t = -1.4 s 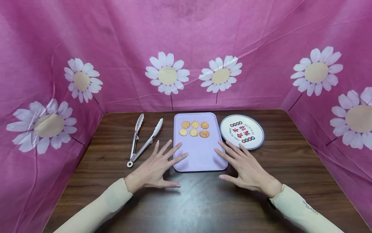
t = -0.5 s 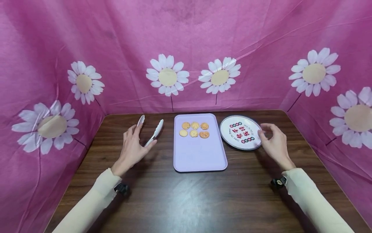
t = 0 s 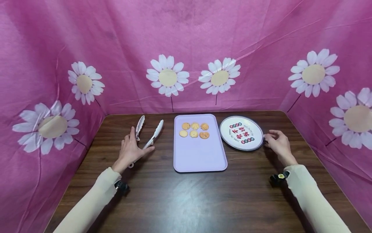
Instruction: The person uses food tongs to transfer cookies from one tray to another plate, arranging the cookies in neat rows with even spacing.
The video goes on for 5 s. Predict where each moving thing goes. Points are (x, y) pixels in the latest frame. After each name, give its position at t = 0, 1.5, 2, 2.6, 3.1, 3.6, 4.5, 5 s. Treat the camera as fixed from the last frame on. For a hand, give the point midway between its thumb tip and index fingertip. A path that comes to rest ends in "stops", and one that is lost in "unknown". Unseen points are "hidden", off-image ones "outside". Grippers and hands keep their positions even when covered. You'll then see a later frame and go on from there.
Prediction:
metal food tongs with white tips: (144, 140) (145, 137) (147, 137) (155, 136) (164, 135) stops
left hand: (144, 137) (145, 137) (148, 136) (157, 136) (164, 137) (167, 138) stops
right hand: (273, 133) (268, 137) (267, 137) (267, 138) stops

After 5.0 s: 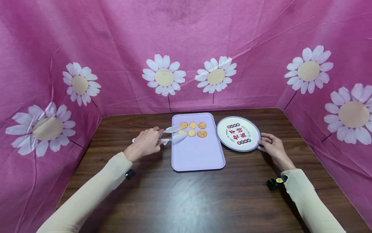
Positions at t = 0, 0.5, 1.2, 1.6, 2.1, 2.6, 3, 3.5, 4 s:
metal food tongs with white tips: (164, 136) (164, 136) (164, 136) (164, 136) (166, 133) (179, 129) (195, 126) (211, 124) (221, 124)
pale round cookie: (182, 132) (181, 132) (182, 132) (182, 132) (185, 129) (199, 126) (215, 124) (229, 124) (239, 123)
left hand: (165, 140) (164, 139) (165, 138) (165, 138) (168, 135) (182, 131) (198, 127) (212, 127) (223, 127)

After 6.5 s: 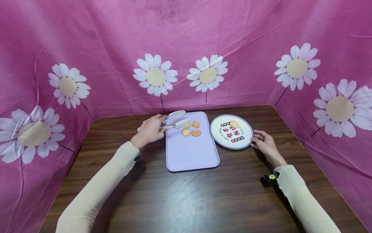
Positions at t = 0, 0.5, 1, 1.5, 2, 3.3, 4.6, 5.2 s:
metal food tongs with white tips: (167, 122) (161, 129) (160, 129) (160, 130) (160, 130) (169, 126) (194, 125) (205, 126)
golden-brown round cookie: (177, 126) (177, 126) (177, 126) (177, 124) (177, 124) (186, 121) (213, 123) (222, 124)
left hand: (171, 123) (163, 130) (162, 132) (162, 132) (162, 131) (171, 126) (197, 126) (208, 129)

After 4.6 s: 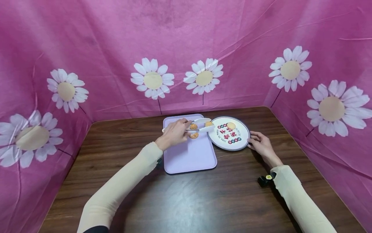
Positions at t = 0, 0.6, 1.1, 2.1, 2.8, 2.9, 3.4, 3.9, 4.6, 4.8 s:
metal food tongs with white tips: (191, 127) (202, 128) (205, 128) (205, 128) (205, 127) (206, 127) (204, 127) (193, 124) (172, 126) (168, 127)
golden-brown round cookie: (209, 124) (219, 126) (221, 126) stops
left hand: (194, 128) (205, 130) (206, 131) (207, 131) (207, 131) (208, 130) (207, 128) (195, 125) (174, 127) (170, 128)

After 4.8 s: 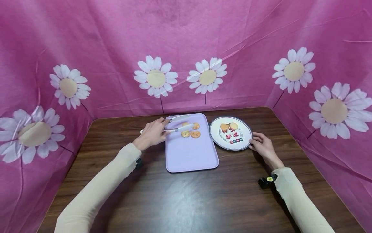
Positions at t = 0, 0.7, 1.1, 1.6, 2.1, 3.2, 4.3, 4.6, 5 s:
metal food tongs with white tips: (171, 126) (165, 132) (165, 136) (166, 140) (166, 140) (175, 133) (195, 129) (199, 129) (199, 129)
light yellow patterned cookie: (185, 134) (185, 134) (185, 134) (185, 134) (185, 135) (195, 129) (213, 126) (216, 127) (217, 127)
left hand: (172, 126) (165, 132) (166, 136) (168, 140) (168, 141) (177, 134) (197, 130) (200, 132) (201, 132)

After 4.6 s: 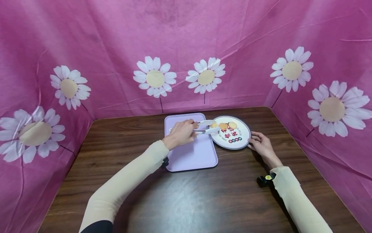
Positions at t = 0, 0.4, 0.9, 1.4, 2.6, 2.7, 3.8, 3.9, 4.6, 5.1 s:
metal food tongs with white tips: (198, 128) (198, 128) (199, 128) (200, 129) (199, 129) (198, 129) (175, 123) (173, 124) (168, 130) (169, 130)
left hand: (199, 132) (200, 132) (202, 131) (203, 132) (202, 131) (202, 131) (179, 123) (176, 124) (171, 130) (171, 133)

